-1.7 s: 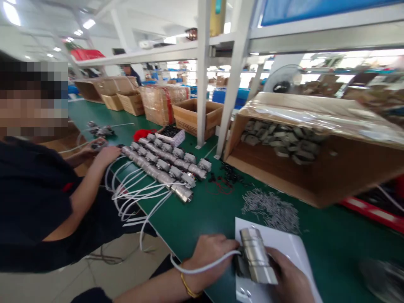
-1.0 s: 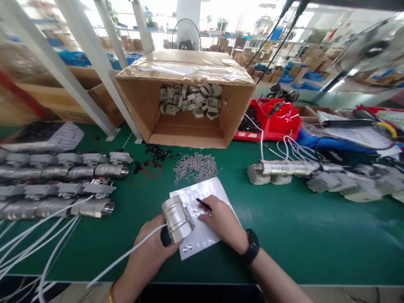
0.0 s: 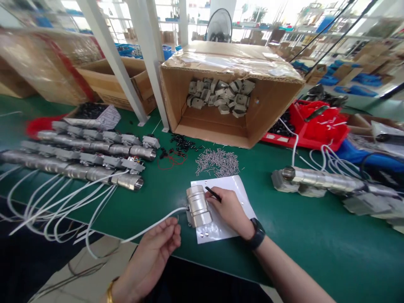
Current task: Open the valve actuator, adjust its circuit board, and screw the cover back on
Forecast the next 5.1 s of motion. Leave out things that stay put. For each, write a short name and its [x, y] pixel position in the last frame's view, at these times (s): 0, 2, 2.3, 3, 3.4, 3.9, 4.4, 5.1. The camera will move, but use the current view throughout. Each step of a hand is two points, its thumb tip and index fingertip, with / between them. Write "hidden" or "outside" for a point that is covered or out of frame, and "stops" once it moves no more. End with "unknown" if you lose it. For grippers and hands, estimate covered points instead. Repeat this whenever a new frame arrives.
black tweezers: [213, 194] hidden [215, 204] [214, 171] [215, 169] [235, 225] hidden hidden

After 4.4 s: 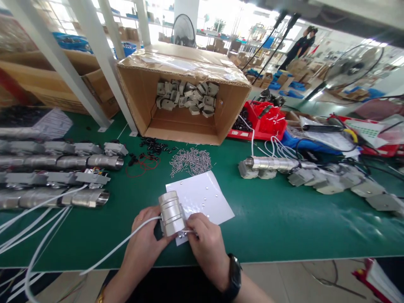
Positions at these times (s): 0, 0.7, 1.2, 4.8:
steel valve with actuator and white cable: [171, 214] [162, 214] [202, 186] [232, 164]
steel valve with actuator and white cable: [90, 193] [90, 193] [90, 193] [157, 217]
right hand: [192, 227]/[183, 228] [174, 230]/[176, 205] [197, 200]/[207, 187] [169, 215]/[167, 218]

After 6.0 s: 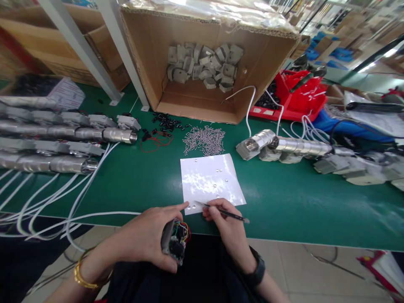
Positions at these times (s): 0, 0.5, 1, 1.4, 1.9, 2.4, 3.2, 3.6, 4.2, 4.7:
steel valve with actuator and white cable: [175, 240] [176, 241] [175, 240] [175, 239] [175, 238] [160, 214] [177, 185] [176, 185] [176, 185] [175, 182]
black tweezers: [224, 212] [225, 209] [224, 207] [225, 208] [224, 209] [227, 201] [211, 175] [210, 174] [210, 175] [225, 196]
left hand: [171, 276]/[184, 230] [173, 274]/[184, 230] [175, 272]/[185, 228] [174, 273]/[186, 227] [176, 272]/[185, 228] [170, 242]/[169, 194] [186, 200]/[176, 171] [187, 201]/[177, 171] [188, 199]/[174, 168] [178, 194]/[175, 184]
right hand: [215, 205]/[208, 210] [209, 205]/[206, 210] [208, 205]/[207, 210] [209, 204]/[206, 208] [208, 205]/[208, 209] [220, 197]/[217, 197] [199, 174]/[202, 177] [197, 174]/[200, 177] [197, 173]/[199, 176] [208, 182]/[207, 182]

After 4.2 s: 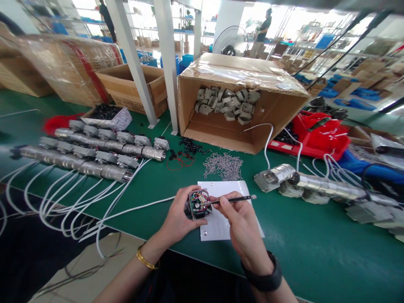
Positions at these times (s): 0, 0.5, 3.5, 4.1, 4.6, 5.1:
black tweezers: [232, 199] [249, 221] [239, 171] [235, 203] [215, 193] [219, 209]
gray actuator cover: hidden hidden [231, 176] [227, 210] [203, 197] [204, 205]
left hand: [208, 221]/[198, 188] [200, 214]/[200, 203] [199, 215]/[191, 188] [203, 215]/[191, 188] [202, 218]/[192, 197] [204, 222]/[201, 193]
right hand: [222, 196]/[222, 200] [233, 205]/[233, 205] [228, 179]/[233, 166] [225, 218]/[234, 206] [202, 218]/[197, 185] [204, 212]/[207, 196]

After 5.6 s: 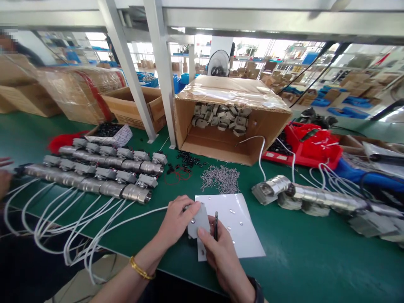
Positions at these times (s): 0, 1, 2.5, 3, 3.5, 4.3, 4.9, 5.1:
steel valve with actuator and white cable: [195, 226] [192, 232] [200, 210] [206, 207] stops
black tweezers: [216, 227] [212, 239] hidden hidden [254, 226] [234, 210] [233, 207] [233, 207]
gray actuator cover: [198, 221] [195, 228] hidden hidden [225, 222] stops
left hand: [200, 202]/[197, 216] [200, 208]/[192, 224] [208, 235]/[206, 196] [210, 232]/[205, 195] [209, 225]/[204, 193] stops
right hand: [199, 227]/[200, 218] [193, 238]/[199, 229] unknown

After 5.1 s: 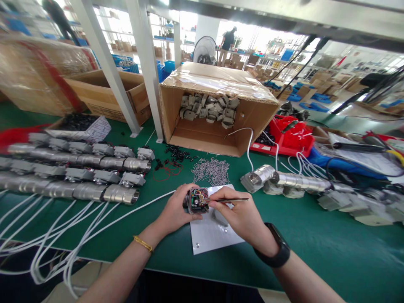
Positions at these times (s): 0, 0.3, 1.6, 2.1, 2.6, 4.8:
steel valve with actuator and white cable: [197, 200] [197, 200] [198, 198] [197, 196] [195, 196] [209, 205]
black tweezers: [228, 199] [226, 198] [251, 199] [227, 208] [212, 188] hidden
gray actuator cover: [220, 217] [220, 217] [220, 217] [224, 211] [200, 190] [214, 215]
left hand: [202, 219]/[198, 189] [201, 219]/[198, 187] [198, 210]/[199, 198] [199, 209]/[191, 185] [196, 205]/[190, 180] [193, 227]/[204, 225]
right hand: [210, 202]/[209, 203] [209, 201]/[208, 204] [233, 193]/[232, 194] [222, 222]/[226, 201] [196, 208]/[196, 177] [226, 206]/[223, 204]

